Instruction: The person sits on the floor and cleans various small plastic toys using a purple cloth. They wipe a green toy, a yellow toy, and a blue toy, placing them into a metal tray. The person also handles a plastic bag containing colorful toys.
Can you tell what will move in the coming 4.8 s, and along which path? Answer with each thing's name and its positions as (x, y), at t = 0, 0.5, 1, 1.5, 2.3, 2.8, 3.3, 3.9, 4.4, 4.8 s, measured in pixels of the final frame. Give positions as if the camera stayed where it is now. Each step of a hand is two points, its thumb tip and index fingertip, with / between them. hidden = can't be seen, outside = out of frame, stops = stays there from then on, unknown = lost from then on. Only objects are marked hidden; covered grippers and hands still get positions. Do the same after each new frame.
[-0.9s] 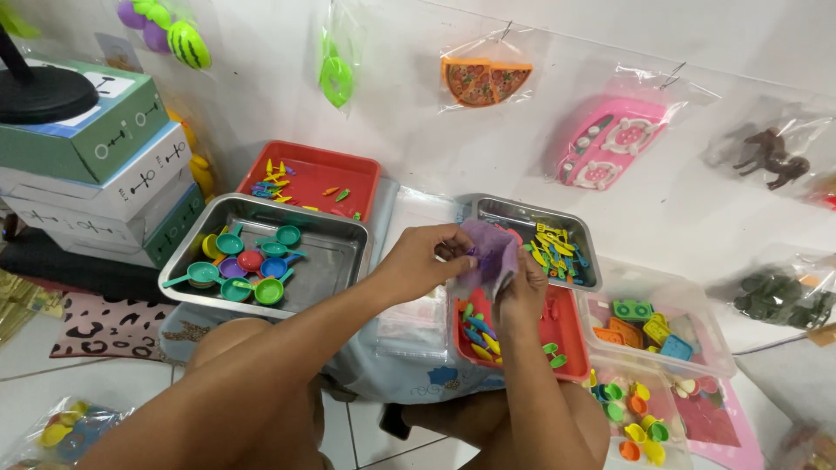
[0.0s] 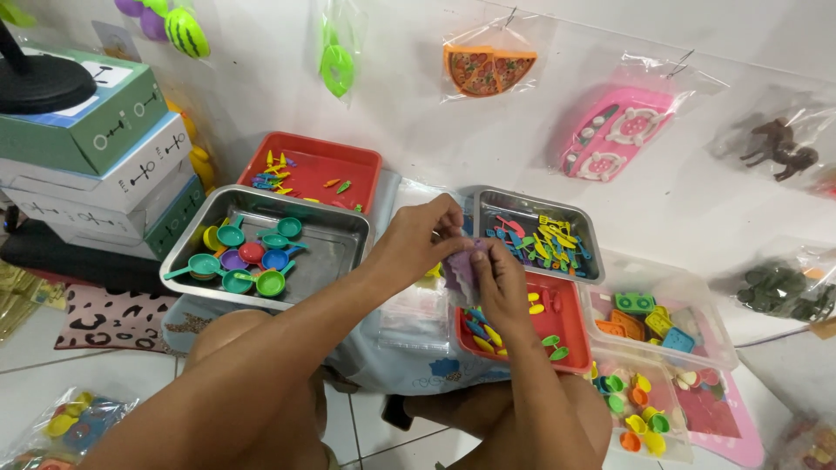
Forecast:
purple cloth: (464, 268) (478, 273) (477, 266) (501, 263) (496, 261) (488, 250) (474, 255) (477, 258) (467, 262) (496, 241)
teal toy pan: (290, 228) (290, 228) (290, 228) (290, 228) (290, 228) (419, 250) (451, 246) (465, 235) (461, 227) (472, 252)
purple toy pan: (469, 252) (468, 252) (463, 240) (416, 251) (416, 251) hidden hidden hidden hidden hidden
left hand: (465, 245)/(459, 226) (470, 266)/(470, 247) (465, 256)/(466, 238) (414, 244)/(417, 232) (258, 249)/(264, 246) (417, 270)/(423, 249) (456, 264)/(448, 211) (462, 251)/(469, 223) (455, 240)/(462, 213) (455, 256)/(451, 201)
right hand: (478, 253)/(464, 258) (480, 255)/(481, 242) (496, 243)/(496, 237) (540, 253)/(524, 244) (519, 253)/(510, 246) (512, 249)/(511, 243) (471, 262)/(479, 228) (471, 264)/(511, 218) (471, 258)/(518, 212) (509, 258)/(506, 245)

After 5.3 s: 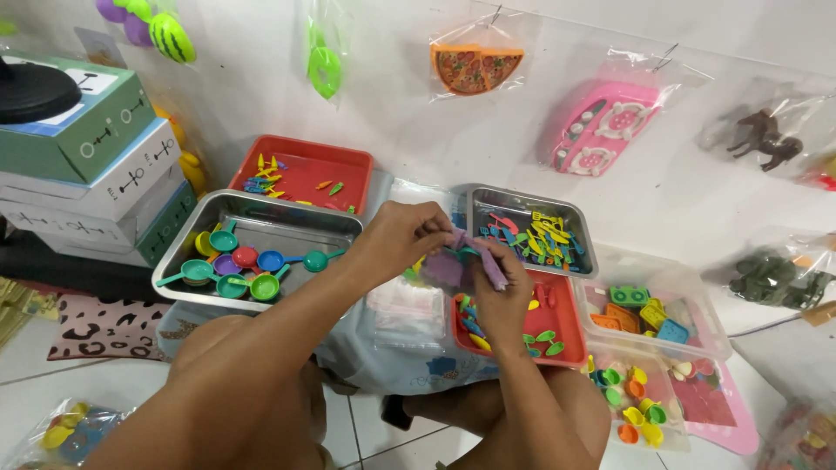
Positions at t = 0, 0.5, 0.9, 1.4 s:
teal toy pan: (468, 252) (473, 258) (468, 261) (455, 264)
left hand: (448, 242)/(449, 231) (446, 249)/(447, 246) stops
right hand: (475, 262)/(474, 244) (511, 263)/(467, 242) (497, 249)/(495, 219) (474, 258)/(457, 241)

